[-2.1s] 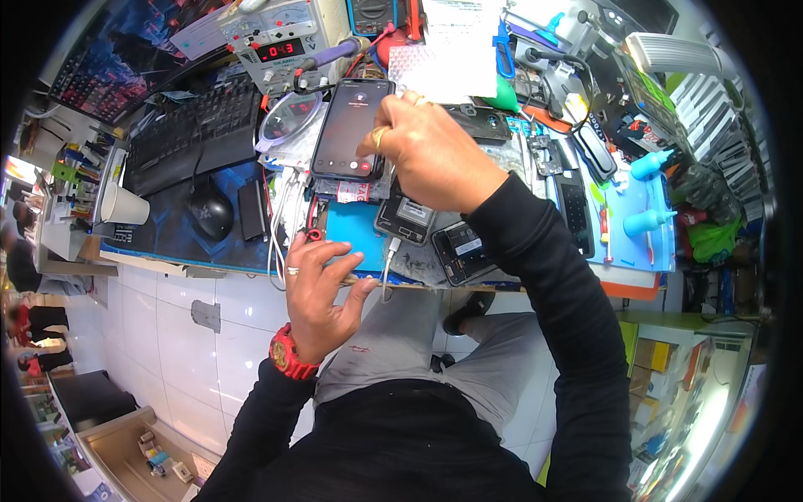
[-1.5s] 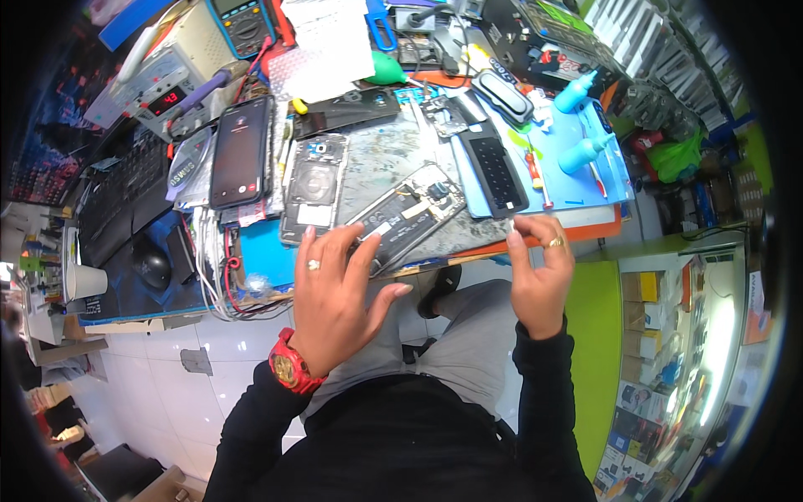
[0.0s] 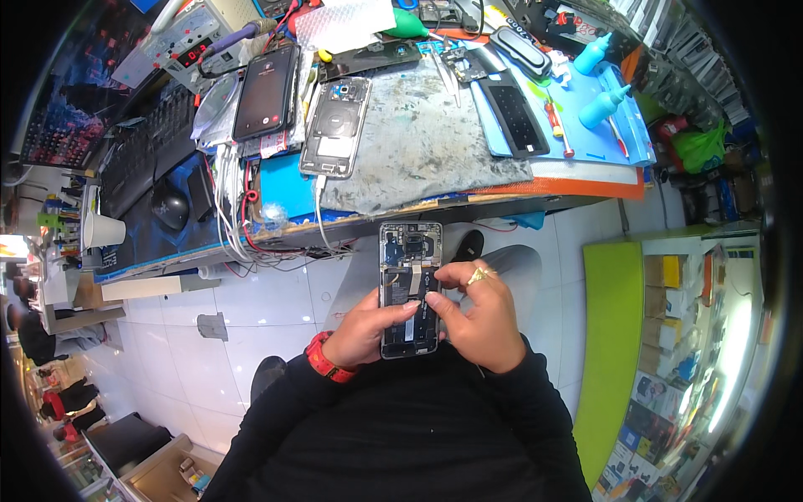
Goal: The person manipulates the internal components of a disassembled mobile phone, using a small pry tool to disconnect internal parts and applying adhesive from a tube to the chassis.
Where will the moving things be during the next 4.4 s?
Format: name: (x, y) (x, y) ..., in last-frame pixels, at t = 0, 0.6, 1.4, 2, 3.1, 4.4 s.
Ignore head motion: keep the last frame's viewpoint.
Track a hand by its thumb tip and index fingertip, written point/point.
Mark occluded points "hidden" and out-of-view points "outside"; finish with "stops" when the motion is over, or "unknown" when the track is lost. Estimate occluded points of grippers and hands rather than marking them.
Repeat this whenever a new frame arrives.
opened phone with exposed black battery: (410, 289) (421, 307) (425, 309) (420, 306) (416, 305) (422, 302)
left hand: (412, 302)/(429, 276) (426, 331)/(436, 295) (427, 332)/(436, 298) (429, 337)/(435, 298) (414, 315)/(432, 289) (398, 318)/(442, 288)
right hand: (433, 298)/(440, 282) (439, 305)/(441, 293) (440, 312)/(444, 300) (448, 303)/(446, 288) (439, 307)/(444, 289) (440, 293)/(451, 272)

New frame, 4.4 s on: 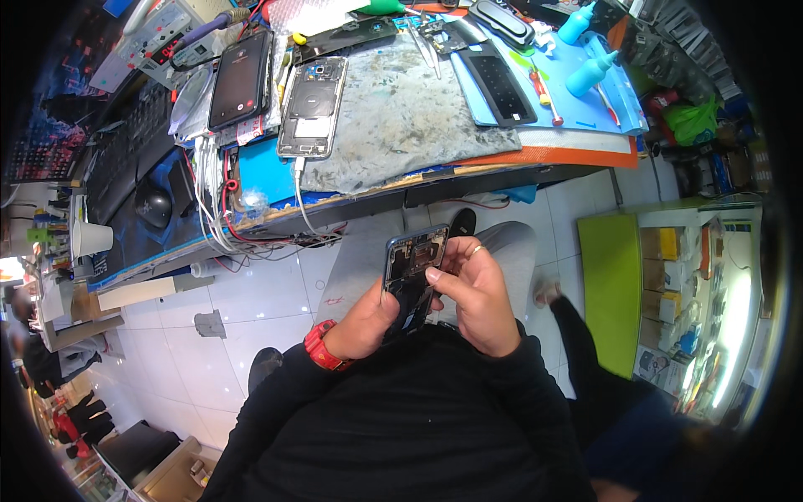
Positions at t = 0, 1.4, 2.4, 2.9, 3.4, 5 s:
opened phone with exposed black battery: (412, 281) (392, 270) (414, 283) stops
left hand: (387, 299)/(433, 266) (392, 292)/(410, 255) (413, 313)/(419, 251) (414, 312)/(420, 254) (417, 314)/(422, 255) (402, 295)/(415, 252)
right hand: (430, 271)/(441, 248) (428, 302)/(423, 273) (415, 286)/(420, 270) (415, 284)/(422, 263) (414, 286)/(425, 270) (435, 292)/(452, 241)

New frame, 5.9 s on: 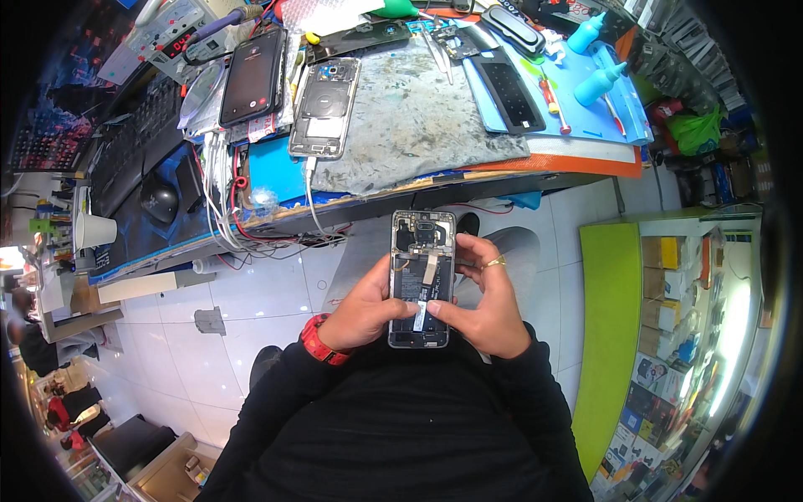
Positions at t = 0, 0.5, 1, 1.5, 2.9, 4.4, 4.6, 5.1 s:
opened phone with exposed black battery: (422, 280) (424, 279) (406, 259) (424, 291) (414, 333) stops
left hand: (414, 309)/(425, 251) (410, 313)/(430, 252) (414, 286)/(412, 230) (315, 266)/(412, 261) (428, 338)/(437, 287) (427, 341)/(450, 297) stops
right hand: (435, 304)/(459, 239) (444, 311)/(459, 240) (457, 284)/(460, 250) (488, 251)/(472, 238) (438, 301)/(441, 287) (439, 303)/(445, 294) (437, 304)/(441, 288) (437, 304)/(446, 298)

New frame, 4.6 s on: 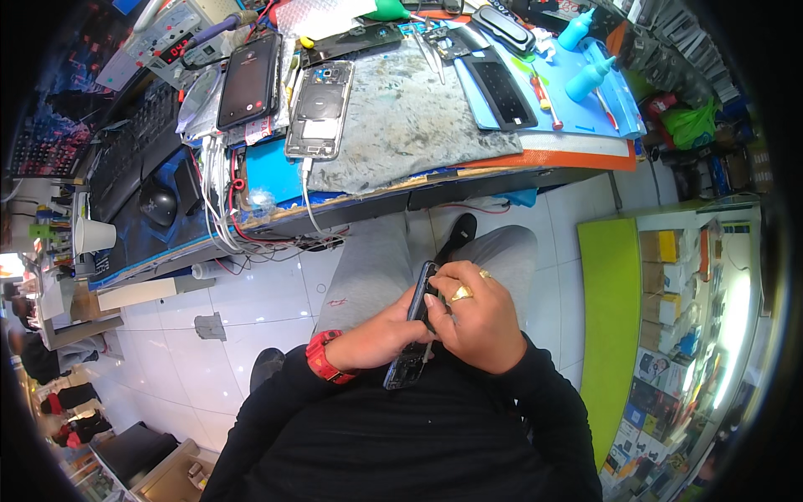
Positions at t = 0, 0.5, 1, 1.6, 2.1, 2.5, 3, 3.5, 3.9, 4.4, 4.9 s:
opened phone with exposed black battery: (414, 326) (412, 327) (411, 329) (413, 327) (412, 333) (413, 339) (411, 337) (406, 336) stops
thin white adhesive pull strip: hidden hidden hidden hidden hidden (434, 290) (442, 284) (446, 289) (452, 291) (455, 289) (461, 290)
left hand: (429, 333)/(445, 287) (427, 334)/(448, 288) (424, 337)/(449, 299) (424, 332)/(444, 290) (419, 290)/(445, 284) (418, 281)/(444, 279) (423, 280)/(455, 278) (425, 282)/(460, 284) stops
right hand: (435, 300)/(438, 284) (435, 300)/(444, 295) (441, 298)/(450, 295) (433, 298)/(439, 276) (438, 293)/(438, 287) (441, 295)/(437, 286) (457, 278)/(462, 276) (468, 271)/(466, 271) (476, 270)/(475, 272) (480, 270)/(482, 270) (487, 264)/(486, 265)

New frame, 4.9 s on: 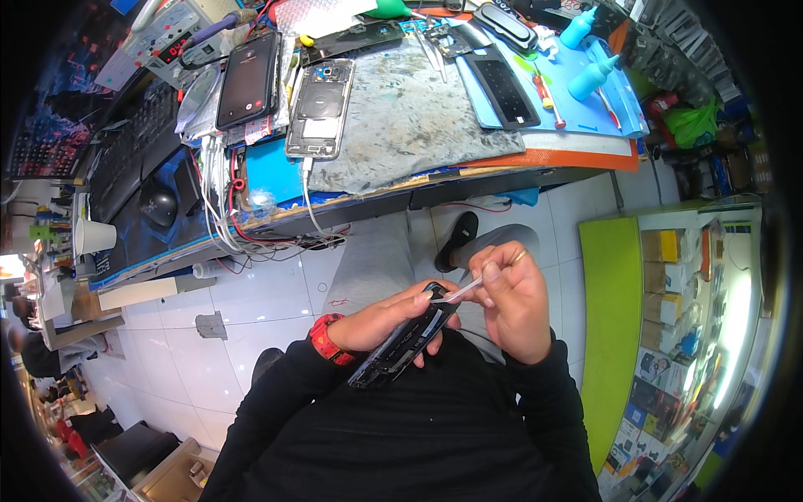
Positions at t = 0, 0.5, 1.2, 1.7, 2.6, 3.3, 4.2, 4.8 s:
opened phone with exposed black battery: (403, 339) (404, 339) hidden hidden (389, 327) (381, 309) (387, 320) (378, 327)
thin white adhesive pull strip: (463, 291) (467, 292) (474, 291) (470, 283) (469, 260) (444, 246) (425, 276) hidden
right hand: (490, 265)/(489, 266) (496, 262)/(494, 262) (502, 257)/(500, 259) (499, 245)/(496, 247) (492, 223)/(493, 227) (457, 214)/(461, 215) (432, 279)/(426, 266) (432, 293)/(435, 284)

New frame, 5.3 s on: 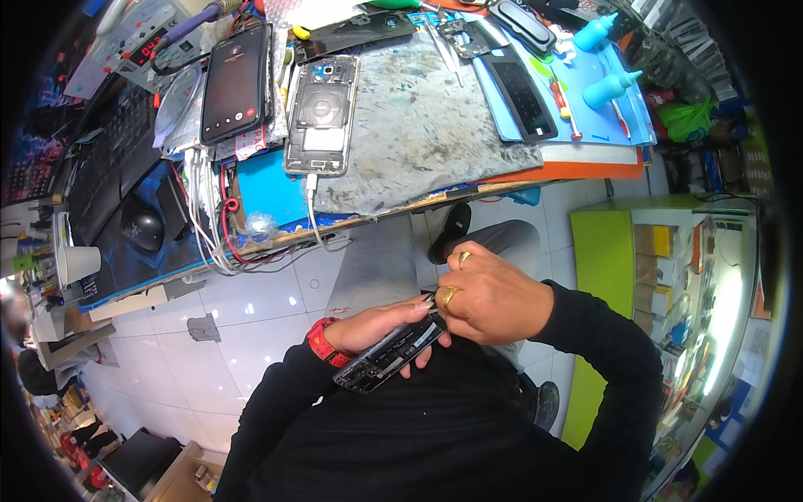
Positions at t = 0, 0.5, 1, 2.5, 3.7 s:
opened phone with exposed black battery: (391, 353) (395, 349) (391, 354) (377, 325) (402, 331)
left hand: (425, 299)/(448, 325) (429, 302)/(450, 324) (427, 311)/(450, 320) (334, 265)/(411, 252) (377, 279)/(426, 266)
right hand: (447, 318)/(457, 311) (461, 318)/(469, 309) (478, 315)/(481, 312) (481, 283)/(484, 275) (431, 306)/(429, 295)

